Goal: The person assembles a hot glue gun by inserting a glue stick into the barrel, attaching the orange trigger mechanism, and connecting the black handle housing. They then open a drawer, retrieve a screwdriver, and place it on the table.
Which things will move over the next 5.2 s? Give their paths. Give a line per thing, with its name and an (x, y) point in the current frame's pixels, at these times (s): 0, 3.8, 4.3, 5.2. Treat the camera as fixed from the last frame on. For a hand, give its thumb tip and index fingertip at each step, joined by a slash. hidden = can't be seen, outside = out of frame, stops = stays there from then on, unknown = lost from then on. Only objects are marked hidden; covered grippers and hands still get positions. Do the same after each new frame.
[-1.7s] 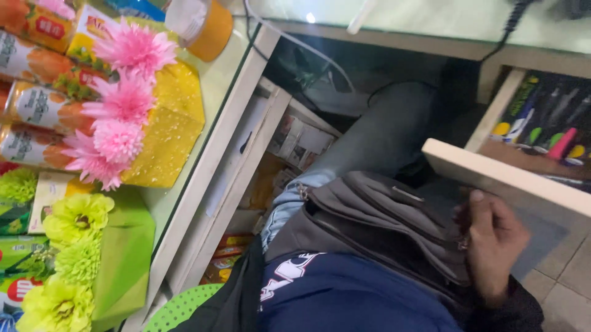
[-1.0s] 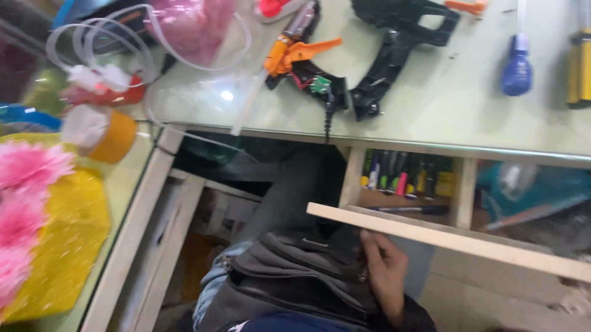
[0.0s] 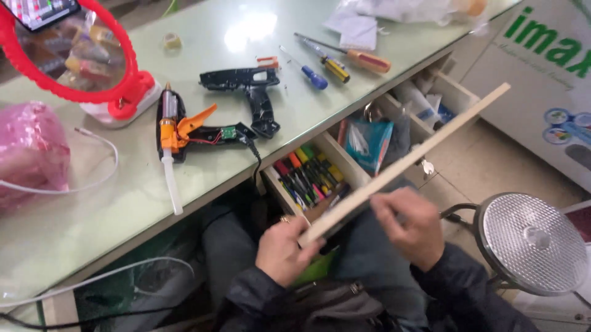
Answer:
wooden drawer with compartments: (379, 152) (390, 163) stops
teal plastic pouch: (368, 143) (368, 143) (457, 105) (380, 164)
right hand: (375, 203)/(373, 206) (417, 154)/(417, 137) (474, 99)/(473, 94) (372, 193)/(354, 201)

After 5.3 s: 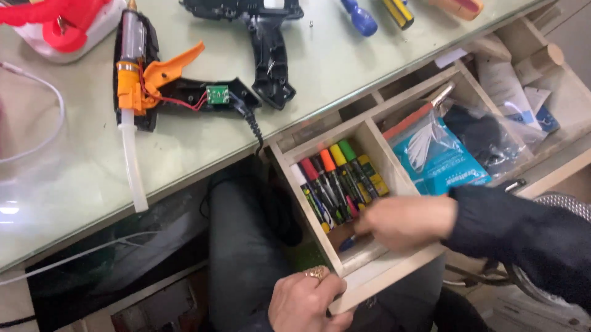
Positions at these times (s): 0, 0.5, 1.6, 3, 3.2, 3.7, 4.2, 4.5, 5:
blue ballpoint pen: (354, 239) hidden (351, 186) stops
black and orange glue gun body: (162, 85) (162, 85) (156, 86) (145, 100) stops
black glue gun housing half: (263, 32) (263, 32) (251, 20) (157, 83) stops
small orange plastic piece: outside outside outside outside outside (260, 5) (271, 54) (277, 67) (282, 96)
left hand: (345, 308)/(336, 294) (348, 310)/(336, 296) (142, 100)/(108, 82) (193, 210)/(197, 180) (232, 199)/(226, 173) (211, 204)/(215, 182) (300, 196)/(318, 192) (301, 167)/(327, 155) (294, 125)/(323, 108)
right hand: (379, 228)/(362, 238) (360, 225)/(366, 227) (239, 69)/(285, 61) (309, 32)/(309, 0) (311, 11)/outside (253, 13)/outside (261, 75)/(261, 50) (273, 83)/(267, 59) (282, 91)/(271, 83)

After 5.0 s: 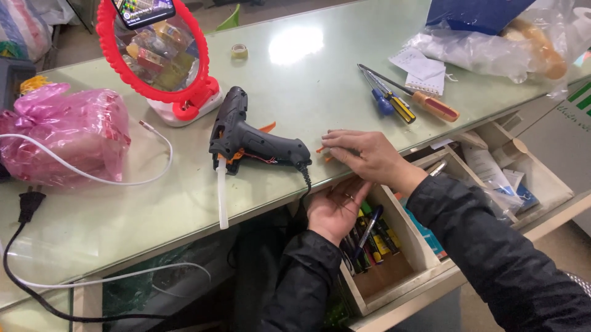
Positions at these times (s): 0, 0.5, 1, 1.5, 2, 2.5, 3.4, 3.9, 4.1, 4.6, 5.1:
small orange plastic piece: (325, 154) (331, 186) (355, 216) (381, 278) (371, 276) (359, 274) stops
bunch of three screwdrivers: (403, 101) (403, 101) (403, 101) (403, 101) (403, 101) (403, 101) (385, 96) (404, 135) (414, 202) (372, 240) (380, 254)
left hand: (326, 178)/(348, 167) (337, 169)/(338, 168) (350, 184)/(370, 180) (398, 252)/(403, 256) (407, 257)/(412, 268) (356, 231)/(364, 225) (305, 253)/(314, 247) (307, 259)/(316, 252) (304, 258)/(312, 252) (304, 260)/(311, 252) (308, 263)/(314, 260)
right hand: (329, 149)/(322, 144) (342, 184)/(329, 177) (398, 197)/(390, 188) (431, 216)/(424, 208) (411, 128)/(415, 130) (386, 249)/(389, 251) (363, 89)/(385, 89) (391, 132)/(396, 121) (393, 188)/(388, 170) (368, 235)/(357, 214) (368, 250)/(360, 228)

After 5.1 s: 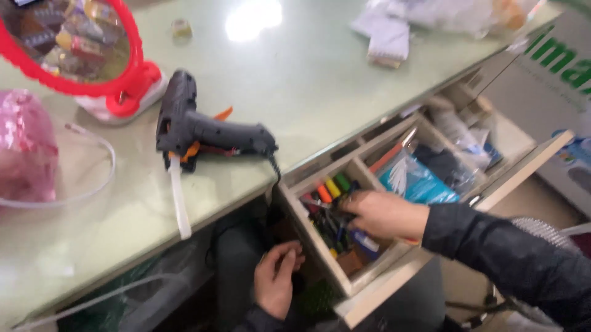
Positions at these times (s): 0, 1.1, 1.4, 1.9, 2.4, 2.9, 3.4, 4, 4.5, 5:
wooden drawer with compartments: (411, 194) (411, 194) (411, 194) (411, 194) (411, 194) (411, 194) (411, 194) (411, 194) (410, 186) (394, 151)
black and orange glue gun body: (196, 140) (196, 140) (187, 134) (207, 127) (392, 158) (397, 171) (340, 170) (332, 178) (343, 172) (343, 172)
black glue gun housing half: (205, 130) (205, 130) (190, 126) (213, 121) (397, 155) (402, 168) (342, 167) (337, 178) (345, 173) (345, 173)
bunch of three screwdrivers: (362, 231) (359, 217) stops
left hand: (291, 251)/(297, 246) (319, 231)/(294, 219) (316, 232)/(293, 216) (304, 259)/(290, 236) outside outside outside (326, 219)/(338, 209) (287, 226)/(289, 216) (258, 234)/(256, 221)
right hand: (350, 227)/(340, 207) (279, 141)/(276, 112) (204, 161)/(206, 129) (233, 157)/(229, 119) (400, 190)/(405, 158) (402, 200)/(418, 185) (325, 192)/(352, 173) (406, 184)/(417, 165) (414, 230)/(455, 202) (382, 177)/(417, 153)

